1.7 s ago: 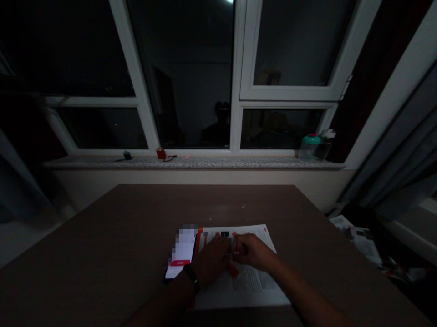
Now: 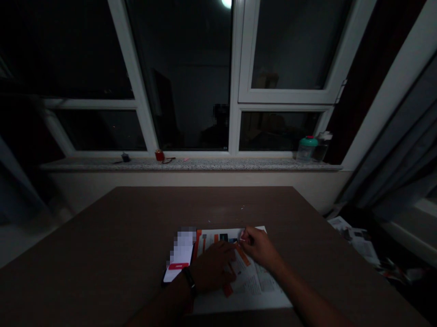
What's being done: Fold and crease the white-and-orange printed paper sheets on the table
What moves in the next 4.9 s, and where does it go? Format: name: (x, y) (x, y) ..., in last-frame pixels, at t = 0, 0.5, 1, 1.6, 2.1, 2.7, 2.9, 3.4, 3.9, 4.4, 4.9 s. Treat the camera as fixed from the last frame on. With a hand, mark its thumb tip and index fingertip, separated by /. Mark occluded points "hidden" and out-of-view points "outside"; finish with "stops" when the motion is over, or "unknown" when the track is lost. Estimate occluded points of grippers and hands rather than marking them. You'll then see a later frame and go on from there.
small white-and-orange printed paper piece: (237, 267) (236, 268) (237, 269) (235, 262) (234, 260) (235, 259) (235, 258) (231, 258) (234, 264) (236, 267) (237, 269)
small pink paper cutter: (242, 241) (241, 241) (241, 241) (241, 240) (239, 242) (240, 248) (240, 247) (239, 252) (239, 242) hidden hidden
left hand: (233, 281)/(237, 264) (235, 279)/(242, 259) (233, 280)/(239, 264) (230, 272)/(237, 245) (228, 263)/(237, 247) (224, 260)/(235, 251) (226, 267)/(235, 251) (228, 266)/(236, 249) (230, 275)/(239, 260) (232, 274)/(236, 268) (230, 283)/(235, 270)
right hand: (243, 241)/(246, 243) (242, 243)/(243, 244) (242, 240)/(241, 246) (241, 241)/(243, 242) (239, 244)/(241, 245) (241, 253)/(240, 251) (241, 251)/(241, 250) (240, 254)/(241, 253) (239, 243)/(241, 245) (242, 255)/(241, 258) (243, 249)/(241, 253)

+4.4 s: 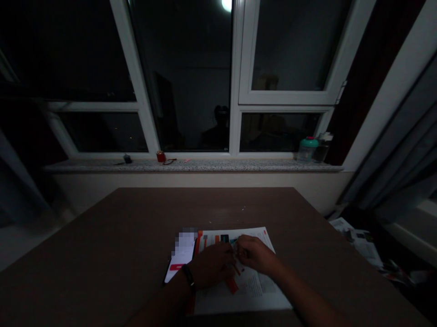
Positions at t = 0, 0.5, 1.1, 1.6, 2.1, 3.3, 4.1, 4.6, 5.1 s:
left hand: (233, 274)/(238, 269) (231, 284)/(236, 270) (232, 289)/(236, 273) (231, 276)/(240, 257) (232, 278)/(237, 265) (231, 263)/(234, 263) (231, 277)/(236, 262) (232, 280)/(240, 254) (231, 277)/(239, 248)
right hand: (243, 256)/(242, 258) (245, 250)/(242, 254) (243, 238)/(242, 244) (242, 242)/(243, 243) (240, 246)/(241, 248) (239, 277)/(241, 276) (246, 250)/(244, 250) (249, 245)/(243, 245) (249, 244)/(246, 245)

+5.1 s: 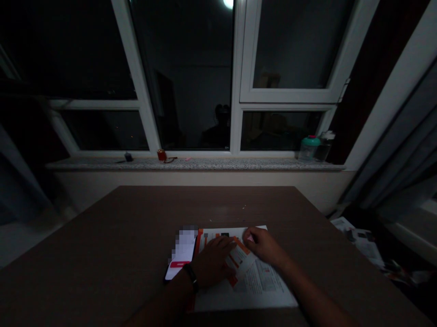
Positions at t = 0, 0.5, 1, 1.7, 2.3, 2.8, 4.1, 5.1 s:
small pink paper cutter: (250, 239) (252, 241) (251, 241) (251, 242) (248, 240) (245, 237) (243, 238) (244, 246)
left hand: (232, 274)/(239, 246) (232, 279)/(238, 246) (233, 279)/(238, 245) (234, 276)/(241, 250) (234, 275)/(240, 251) (233, 271)/(241, 252) (239, 280)/(240, 256) (232, 266)/(237, 265)
right hand: (249, 242)/(247, 243) (250, 245)/(248, 244) (250, 247)/(248, 248) (249, 246)/(248, 248) (243, 235)/(241, 241) (241, 241)/(240, 237) (244, 240)/(238, 240) (245, 252)/(235, 245)

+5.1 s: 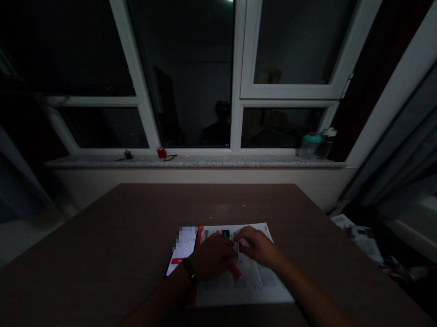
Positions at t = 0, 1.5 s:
small pink paper cutter: (244, 243) (250, 234)
right hand: (245, 248)/(236, 242) (251, 236)/(244, 233)

